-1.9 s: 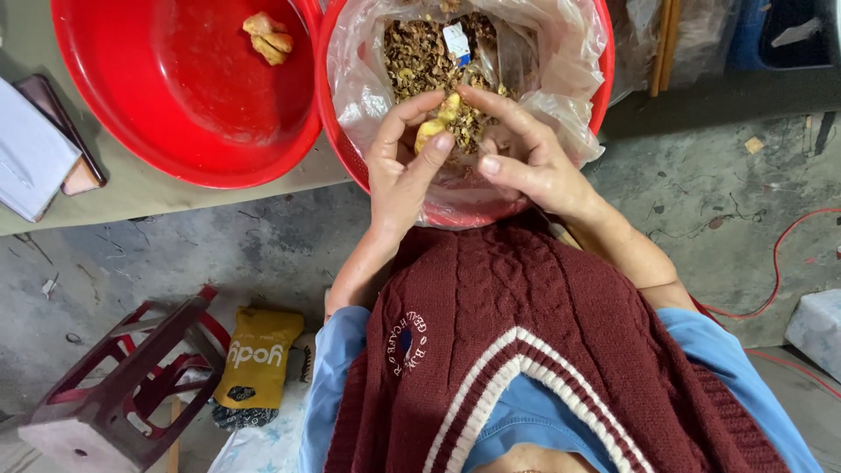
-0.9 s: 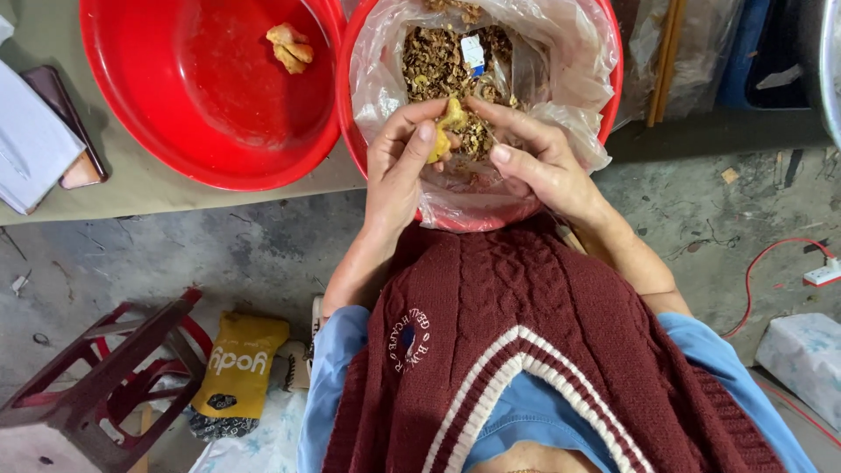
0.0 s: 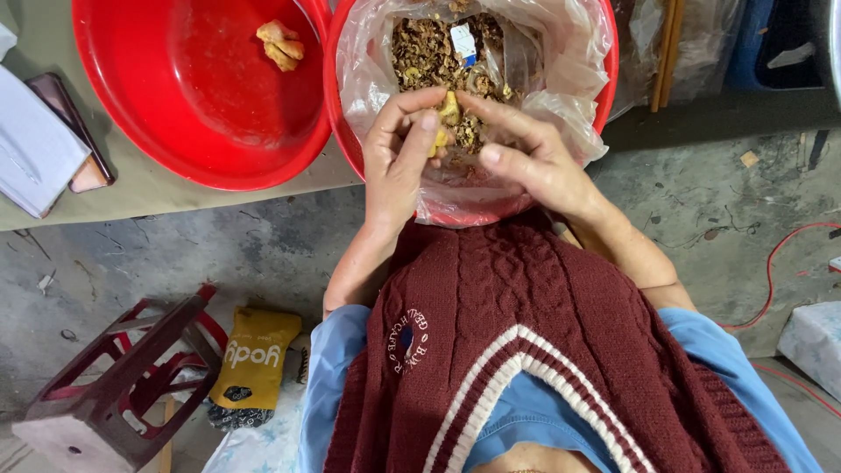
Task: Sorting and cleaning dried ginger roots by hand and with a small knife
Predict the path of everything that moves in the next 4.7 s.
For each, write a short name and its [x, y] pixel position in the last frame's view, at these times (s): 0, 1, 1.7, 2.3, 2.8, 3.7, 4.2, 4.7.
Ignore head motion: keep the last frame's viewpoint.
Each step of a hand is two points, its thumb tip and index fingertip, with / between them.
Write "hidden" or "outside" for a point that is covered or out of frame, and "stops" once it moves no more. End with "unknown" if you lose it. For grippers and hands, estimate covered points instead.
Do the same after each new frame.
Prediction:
peeled yellow ginger piece: [444, 124] [437, 130] [415, 130] [423, 119] [446, 127] [444, 118] stops
knife with wooden handle: [544, 213] [530, 210] [531, 214] [538, 194] [537, 178] [536, 181] [533, 195] [532, 187]
left hand: [432, 117]/[440, 95] [435, 103]/[447, 87] [444, 101]/[451, 105] [426, 114]/[441, 82] [447, 143]/[448, 116] [448, 123]/[447, 91] [432, 138]/[456, 83] [436, 129]/[454, 78]
right hand: [489, 153]/[470, 96] [471, 170]/[460, 98] [468, 170]/[445, 116] [490, 142]/[466, 118] [507, 137]/[468, 99] [501, 149]/[472, 97] [492, 162]/[464, 108] [504, 155]/[468, 106]

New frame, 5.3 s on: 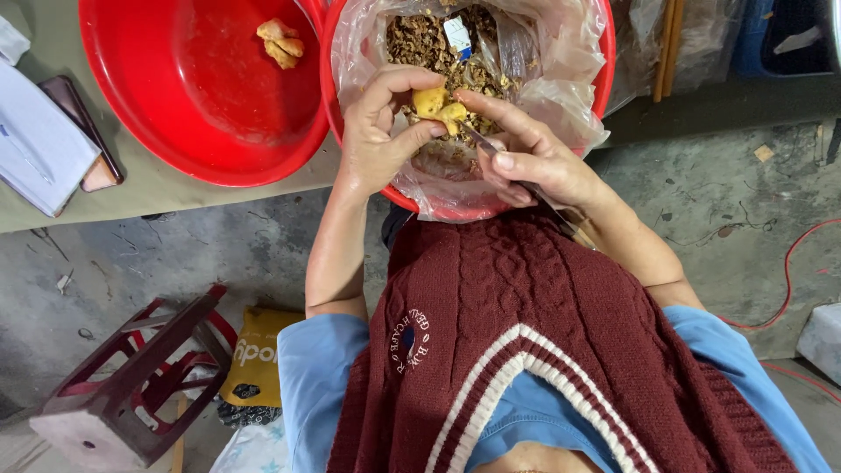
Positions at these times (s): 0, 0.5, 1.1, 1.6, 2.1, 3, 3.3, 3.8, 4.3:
peeled yellow ginger piece: [438, 108] [459, 120] [475, 133] [463, 129] [468, 125] [406, 111] [270, 86] [287, 88] [287, 88]
knife with wooden handle: [528, 188] [536, 172] [543, 157] [534, 163] [536, 156] [518, 167] [569, 160] [531, 173] [526, 181]
left hand: [443, 126]/[433, 83] [449, 122]/[457, 114] [488, 162]/[495, 109] [705, 457]/[722, 443] [678, 441]/[715, 440] [424, 123]/[413, 75] [285, 88]/[263, 58] [405, 150]/[419, 111] [438, 142]/[436, 92]
right hand: [494, 162]/[461, 94] [507, 136]/[471, 84] [532, 100]/[504, 141] [517, 118]/[465, 102] [527, 109]/[486, 128] [491, 101]/[447, 82] [572, 83]/[513, 69] [510, 114]/[472, 67] [512, 135]/[478, 93]

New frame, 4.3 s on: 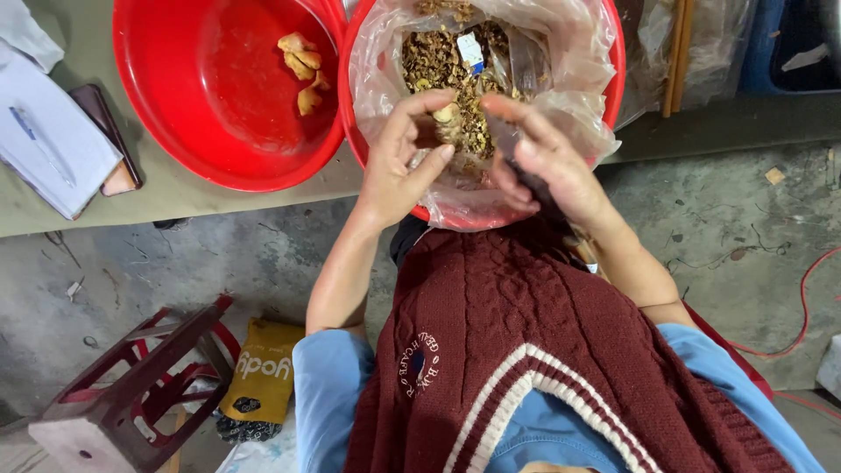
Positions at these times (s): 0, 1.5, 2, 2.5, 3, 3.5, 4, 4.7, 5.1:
knife with wooden handle: [537, 188] [533, 202] [540, 212] [540, 216] [537, 219] [534, 221] [540, 221] [536, 220] [540, 199]
knobby brown ginger piece: [448, 122] [473, 120] [468, 123] [463, 122] [460, 127] [458, 127] [466, 125] [450, 112] [445, 115]
left hand: [452, 150]/[452, 102] [473, 142]/[465, 104] [476, 146]/[460, 112] [469, 147]/[453, 101] [469, 154]/[453, 102] [467, 146]/[448, 103] [464, 147]/[462, 100] [465, 133]/[443, 91] [452, 131]/[433, 92]
right hand: [524, 142]/[491, 104] [500, 168]/[486, 93] [503, 164]/[488, 102] [504, 168]/[489, 102] [495, 173]/[482, 109] [487, 180]/[472, 114] [491, 182]/[486, 100] [484, 175]/[477, 113] [501, 156]/[479, 112]

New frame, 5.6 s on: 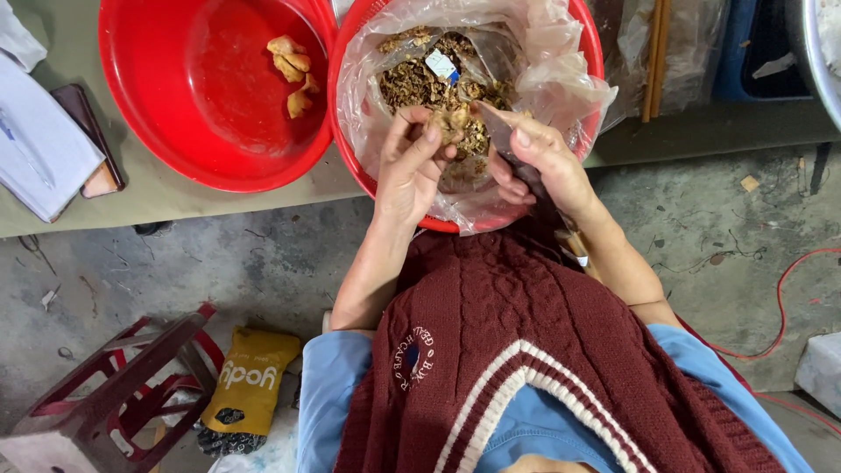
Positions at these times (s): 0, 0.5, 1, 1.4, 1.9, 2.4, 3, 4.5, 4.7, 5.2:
knife with wooden handle: [535, 181] [530, 184] [522, 196] [527, 195] [525, 196] [532, 198] [532, 188] [526, 217] stops
knobby brown ginger piece: [451, 124] [459, 135] [460, 124] [450, 124] [454, 124] [452, 133] [439, 135] [439, 136] [435, 139] [439, 132]
left hand: [436, 134]/[427, 119] [436, 132]/[458, 117] [443, 129]/[452, 103] [422, 123]/[443, 102] [438, 124]/[450, 96] [424, 130]/[448, 103] [412, 121]/[445, 100] [458, 146]/[447, 116] [451, 153]/[439, 120] [451, 142]/[440, 117]
right hand: [519, 136]/[481, 103] [511, 147]/[485, 103] [495, 160]/[476, 112] [503, 149]/[479, 106] [492, 159]/[470, 110] [504, 152]/[472, 118] [512, 139]/[472, 113] [487, 175]/[474, 108] stops

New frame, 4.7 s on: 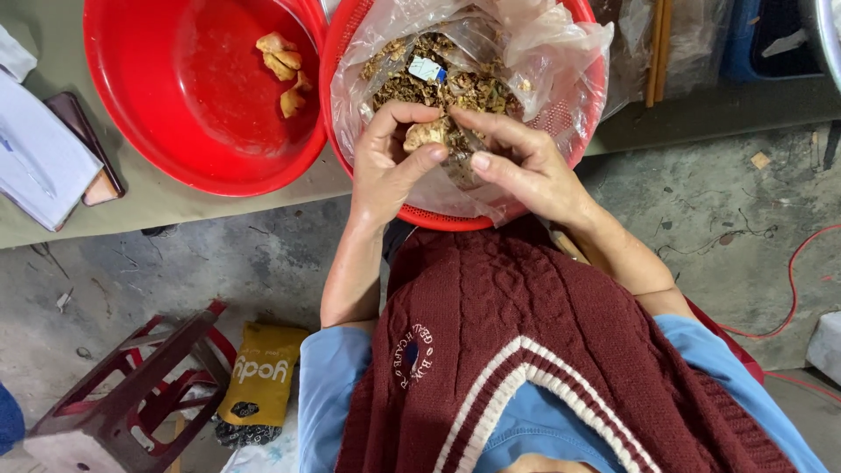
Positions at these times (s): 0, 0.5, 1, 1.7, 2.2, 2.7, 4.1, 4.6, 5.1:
knife with wooden handle: [524, 208] [521, 210] [533, 187] [532, 181] [534, 180] [530, 191] [534, 175] [516, 197] [517, 200]
knobby brown ginger piece: [427, 133] [431, 125] [435, 113] [444, 120] [449, 121] [451, 123] [463, 139] [454, 126] [457, 130]
left hand: [444, 147]/[431, 112] [443, 136]/[432, 109] [435, 126]/[425, 96] [448, 138]/[439, 106] [443, 129]/[446, 104] [462, 137]/[450, 112] [470, 150]/[465, 128] [455, 135]/[455, 113] [461, 142]/[457, 121]
right hand: [483, 167]/[467, 96] [478, 163]/[463, 94] [509, 140]/[471, 104] [507, 135]/[458, 109] [495, 130]/[454, 103] [489, 152]/[465, 108] [502, 141]/[481, 127] [471, 165]/[474, 97] [474, 170]/[477, 101]

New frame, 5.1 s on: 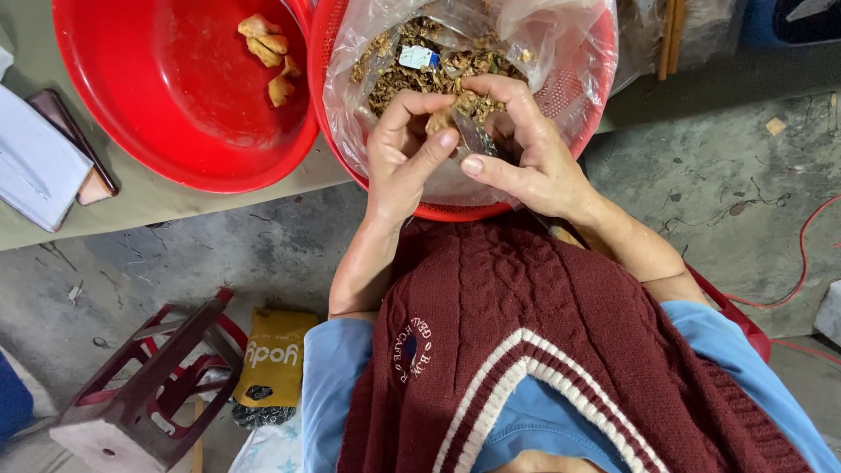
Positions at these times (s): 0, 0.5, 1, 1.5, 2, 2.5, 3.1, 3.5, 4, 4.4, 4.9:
knife with wooden handle: [513, 191] [515, 178] [527, 177] [533, 189] [505, 183] [509, 185] [528, 182] [527, 173] [504, 180] [506, 178] [536, 194]
knobby brown ginger piece: [447, 117] [435, 133] [443, 124] [453, 117] [445, 114] [447, 125] [437, 123] [457, 133] [444, 113] [458, 122] [429, 117]
left hand: [452, 131]/[447, 107] [438, 148]/[431, 124] [420, 127]/[435, 112] [433, 111]/[450, 107] [419, 108]/[445, 100] [433, 123]/[440, 109] [407, 111]/[444, 106] [432, 122]/[455, 120] [413, 105]/[447, 98] [432, 125]/[452, 116] [399, 109]/[432, 102]
right hand: [466, 161]/[467, 84] [468, 144]/[468, 87] [499, 141]/[445, 95] [486, 141]/[463, 88] [464, 160]/[470, 78] [462, 161]/[466, 94] [499, 149]/[459, 88] [503, 136]/[467, 112] [462, 156]/[470, 74] [459, 152]/[472, 92] [486, 145]/[470, 81]

